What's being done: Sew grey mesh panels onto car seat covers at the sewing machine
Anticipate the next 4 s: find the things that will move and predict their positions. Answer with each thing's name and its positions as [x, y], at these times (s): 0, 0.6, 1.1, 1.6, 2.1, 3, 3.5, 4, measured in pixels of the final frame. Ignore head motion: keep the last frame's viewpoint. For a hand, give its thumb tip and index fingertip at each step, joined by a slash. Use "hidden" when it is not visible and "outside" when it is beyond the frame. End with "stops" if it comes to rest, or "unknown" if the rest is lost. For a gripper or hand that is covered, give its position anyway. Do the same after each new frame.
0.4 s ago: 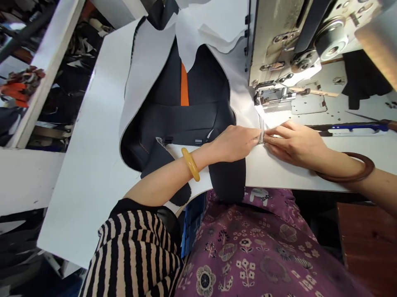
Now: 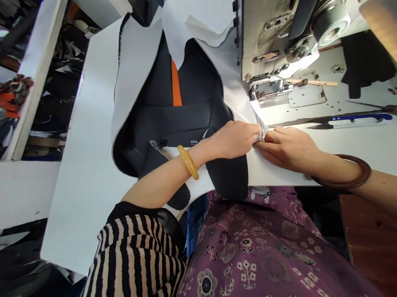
black seat cover with orange stripe: [177, 111] [177, 111] [176, 111] [175, 107] [172, 101] [169, 90] [169, 92] [176, 90]
blue-handled thread snips: [350, 120] [350, 120] [350, 120] [350, 120] [350, 120] [350, 120] [344, 123] outside
left hand: [251, 135]/[251, 142] [250, 148]/[253, 151] [261, 128]/[273, 124] [252, 136]/[256, 131] [253, 116]/[247, 122] [243, 96]/[242, 107] [241, 97]/[238, 108] [200, 81]/[195, 66]
right hand: [260, 147]/[258, 146] [269, 142]/[257, 134] [265, 151]/[254, 149] [262, 154]/[252, 154] [258, 137]/[253, 137] [257, 125]/[250, 120] [333, 127]/[334, 114] [388, 123]/outside

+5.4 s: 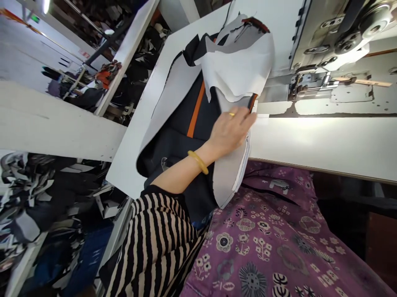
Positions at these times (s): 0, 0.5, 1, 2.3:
black seat cover with orange stripe: [205, 120] [204, 115] [204, 116] [231, 117]
blue-handled thread snips: hidden [318, 126] [256, 125] hidden
left hand: [244, 124]/[248, 121] [248, 120]/[245, 124] [248, 119]/[246, 124] [243, 154]/[251, 148]

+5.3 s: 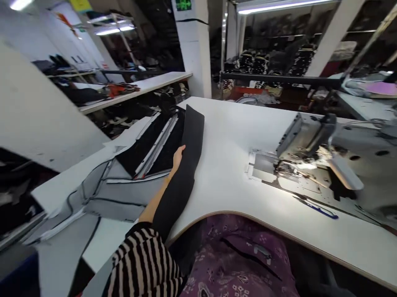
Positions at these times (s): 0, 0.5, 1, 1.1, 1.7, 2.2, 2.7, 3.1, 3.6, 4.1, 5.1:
grey seat cover with black quilted backing: hidden hidden [119, 175] [129, 159] [172, 170] [192, 166] [190, 166] [190, 166] [194, 163] [194, 162] [183, 172]
black and grey mesh panel: hidden [224, 149] [226, 169] [213, 172] [235, 177] [234, 241] [246, 211] [248, 207] [247, 220] [247, 225] [247, 225]

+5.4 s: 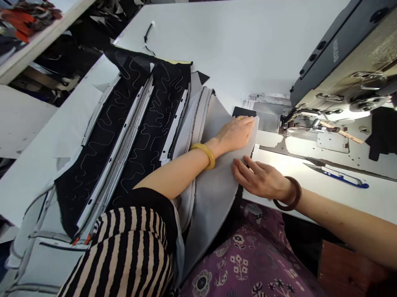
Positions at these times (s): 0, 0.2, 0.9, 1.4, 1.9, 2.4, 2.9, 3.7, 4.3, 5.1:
grey seat cover with black quilted backing: [143, 157] [147, 157] [162, 155] [162, 151] [163, 154] [163, 156] [181, 154] [191, 136] [189, 131] [169, 155]
black and grey mesh panel: [236, 208] [245, 207] [267, 212] [266, 210] [267, 209] [251, 224] [255, 244] [266, 213] [266, 203] [262, 208]
left hand: [247, 130]/[253, 129] [254, 134]/[259, 134] [273, 138]/[278, 138] [275, 136]/[278, 137] [275, 134]/[279, 133] [268, 179]/[267, 156] [273, 179]/[280, 180] [271, 171]/[279, 164] [278, 153]/[281, 152] [185, 156]/[181, 141]
right hand: [241, 173]/[235, 167] [249, 179]/[242, 173] [272, 183]/[265, 179] [273, 182]/[265, 175] [274, 180]/[266, 173] [261, 221]/[248, 212] [272, 227]/[253, 217] [282, 217]/[261, 209] [278, 196]/[261, 191] [266, 210]/[254, 197]

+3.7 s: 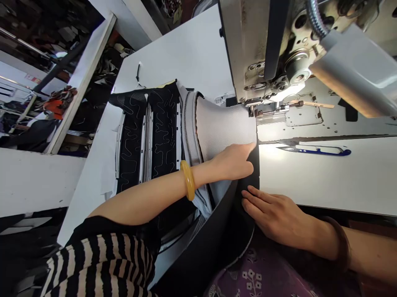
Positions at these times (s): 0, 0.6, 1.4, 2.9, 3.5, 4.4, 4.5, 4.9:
grey seat cover with black quilted backing: [160, 157] [160, 152] [161, 174] [168, 153] [167, 146] [165, 151] stops
black and grey mesh panel: [245, 206] [245, 197] [249, 201] [250, 197] [247, 190] [248, 167] [249, 165] [242, 181]
left hand: [241, 165]/[255, 155] [247, 146]/[255, 142] [174, 171]/[170, 159] [246, 166]/[255, 148] [246, 148]/[254, 132] [191, 157]/[185, 143] [192, 153]/[189, 140] [242, 164]/[254, 152]
right hand: [258, 207]/[242, 203] [253, 187]/[241, 186] [254, 202]/[239, 193] [255, 193]/[240, 186] [252, 173]/[238, 168] [245, 195]/[237, 192] [245, 194]/[236, 191] [245, 182]/[239, 177]

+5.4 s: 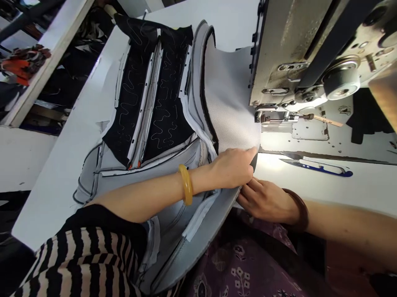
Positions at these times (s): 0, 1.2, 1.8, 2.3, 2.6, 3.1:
grey seat cover with black quilted backing: [158, 140] [165, 131] [167, 119] [165, 121] [168, 120] [167, 117]
black and grey mesh panel: [251, 169] [190, 242] [200, 203] [200, 221] [204, 213] [212, 207]
left hand: [243, 165]/[252, 152] [245, 158]/[251, 147] [234, 135]/[248, 134] [228, 179]/[251, 155] [233, 160]/[246, 154] [240, 152]/[249, 148]
right hand: [241, 192]/[237, 191] [242, 183]/[237, 187] [245, 162]/[242, 164] [234, 183]/[229, 184] [237, 183]/[229, 181] [245, 177]/[235, 177]

